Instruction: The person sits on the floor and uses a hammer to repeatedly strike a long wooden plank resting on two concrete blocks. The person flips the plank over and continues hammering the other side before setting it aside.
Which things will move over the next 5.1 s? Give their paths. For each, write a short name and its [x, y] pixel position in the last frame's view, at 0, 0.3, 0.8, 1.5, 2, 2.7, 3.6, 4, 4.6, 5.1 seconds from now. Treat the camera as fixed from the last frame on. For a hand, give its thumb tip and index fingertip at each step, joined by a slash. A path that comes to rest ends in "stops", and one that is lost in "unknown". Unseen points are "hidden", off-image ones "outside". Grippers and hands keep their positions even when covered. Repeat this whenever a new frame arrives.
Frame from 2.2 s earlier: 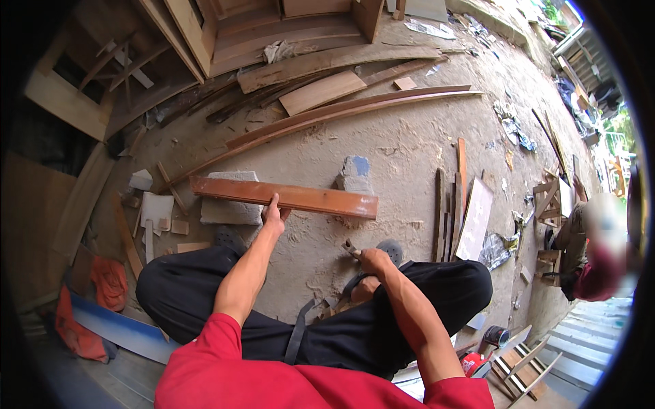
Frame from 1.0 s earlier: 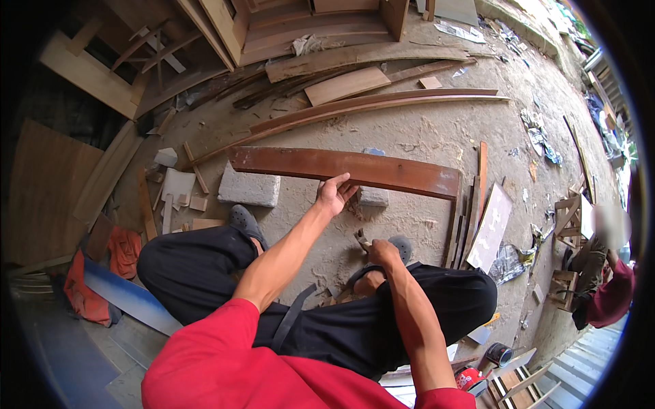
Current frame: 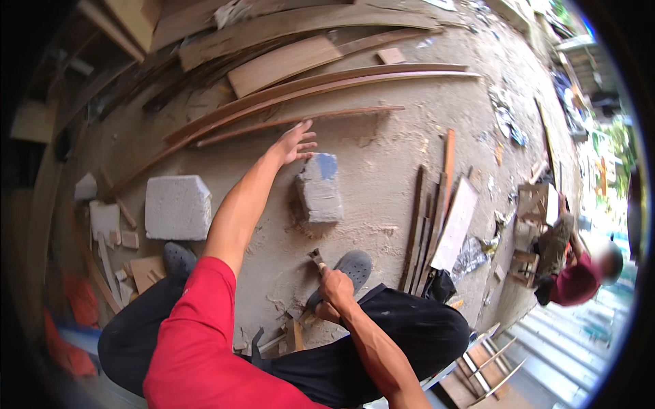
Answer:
claw hammer with wooden handle: [322, 268] [324, 270] [324, 269] [324, 268] [324, 268] [323, 268] [317, 254] [308, 244] [286, 223] [375, 217]
long narrow reddish wood strip: [312, 82] [312, 82] [279, 89] [298, 86] [310, 85] [306, 75] [293, 79] stops
left hand: [311, 122]/[309, 126] [234, 102]/[230, 104] [180, 129]/[174, 128] [207, 126]/[197, 124] [210, 123]/[200, 122] [175, 125]/[168, 120] [273, 217]/[270, 212] [165, 222]/[159, 225] [178, 255]/[171, 244] [215, 238]/[209, 214]
right hand: [323, 277]/[325, 278] [327, 281]/[327, 276] [332, 283]/[328, 273] [330, 280]/[327, 272] [329, 281]/[329, 277] [327, 275]/[326, 277] [318, 264]/[318, 262] [309, 260]/[309, 253] [308, 242]/[316, 227] [378, 221]/[387, 212]

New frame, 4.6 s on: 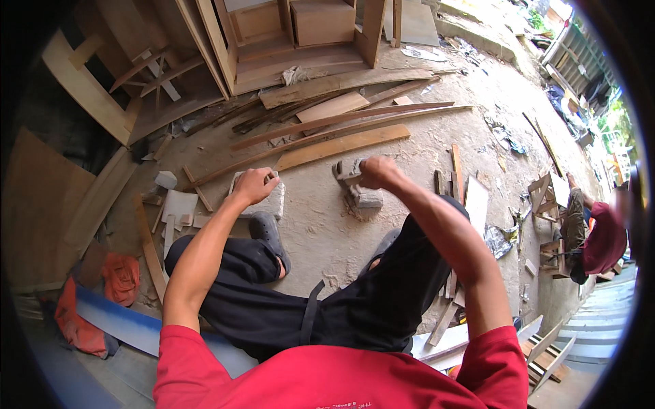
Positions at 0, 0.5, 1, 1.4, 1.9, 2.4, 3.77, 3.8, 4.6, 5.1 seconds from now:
claw hammer with wooden handle: [350, 174] [406, 182] [397, 184] [386, 175] [371, 164] [366, 139] [394, 156] stops
wide weathered pale board: [348, 80] [348, 80] [348, 80] [348, 80] [348, 80] [348, 80] [347, 92] [348, 92] [353, 98] [365, 102]
left hand: [279, 180]/[272, 179] [303, 182]/[298, 174] [335, 180]/[332, 173] [343, 160]/[337, 157] [338, 143]/[333, 140] [319, 137]/[319, 131] [272, 101]/[260, 113] [271, 101]/[262, 113] [277, 102]/[274, 111] [305, 111]/[299, 114]
right hand: [364, 185]/[368, 178] [408, 182]/[414, 178] [403, 190]/[406, 187] [395, 178]/[396, 176] [379, 164]/[381, 161] [375, 138]/[377, 137] [399, 156]/[403, 157] stops

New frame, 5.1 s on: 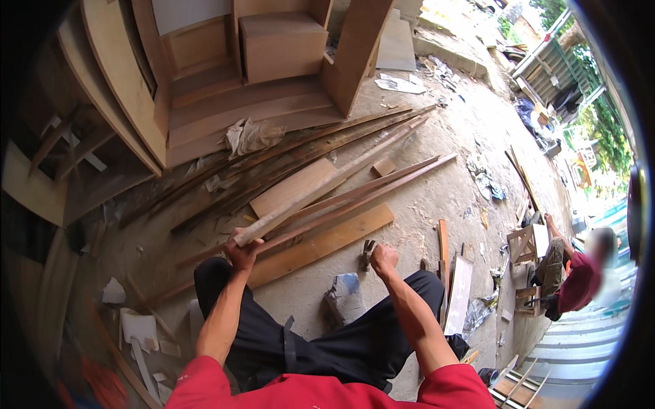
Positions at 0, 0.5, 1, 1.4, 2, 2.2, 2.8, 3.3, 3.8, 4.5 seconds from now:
claw hammer with wooden handle: [369, 254] [365, 252] [359, 248] [363, 254] [383, 266] [378, 266] [376, 264] [374, 260] [377, 262] [385, 253]
wide weathered pale board: [333, 181] [336, 215] [342, 213] [338, 192] [314, 156] [310, 152] [309, 153] [316, 156] [327, 160] [342, 229]
left hand: [260, 240]/[250, 234] [277, 270]/[282, 265] [276, 269]/[281, 264] [260, 235]/[253, 227] [219, 182]/[207, 192] [218, 182]/[208, 189] [221, 189]/[202, 188] [227, 207]/[206, 207] [246, 206]/[234, 188] [302, 226]/[301, 200]
right hand: [375, 252]/[376, 253] [372, 251]/[374, 252] [357, 258]/[360, 259] [370, 254]/[372, 256] [382, 268]/[388, 274] [380, 270]/[385, 277] [377, 269]/[384, 273] [375, 263]/[382, 267] [377, 267]/[384, 272] [381, 258]/[377, 260]

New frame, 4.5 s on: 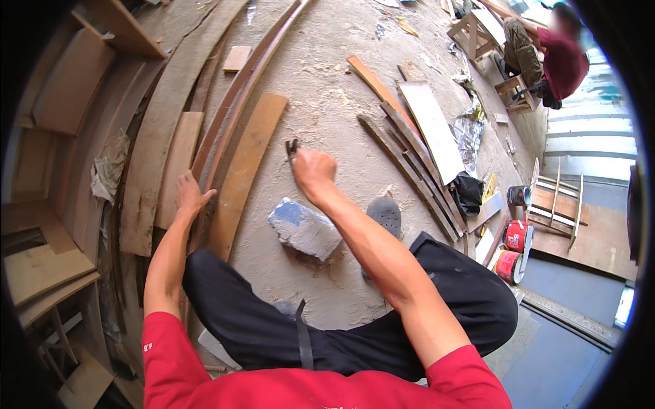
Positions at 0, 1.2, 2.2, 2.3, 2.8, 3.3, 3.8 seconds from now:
claw hammer with wooden handle: [296, 155] [314, 170] [392, 269] [393, 267] [401, 269] stops
dark brown wooden batten: [420, 151] [420, 151] [420, 151] [420, 151] [420, 151] [408, 156] [405, 161]
left hand: [211, 191]/[188, 171] [189, 264]/[159, 258] [340, 304]/[317, 295] [344, 302]/[322, 293] [358, 294]/[339, 284] [357, 304]/[338, 296] [355, 307]/[337, 298]
right hand: [303, 157]/[302, 162] [322, 172]/[323, 169] [398, 272]/[396, 262] [398, 269]/[396, 262] [427, 224]/[440, 202] [423, 224]/[438, 198] [431, 218]/[436, 205]

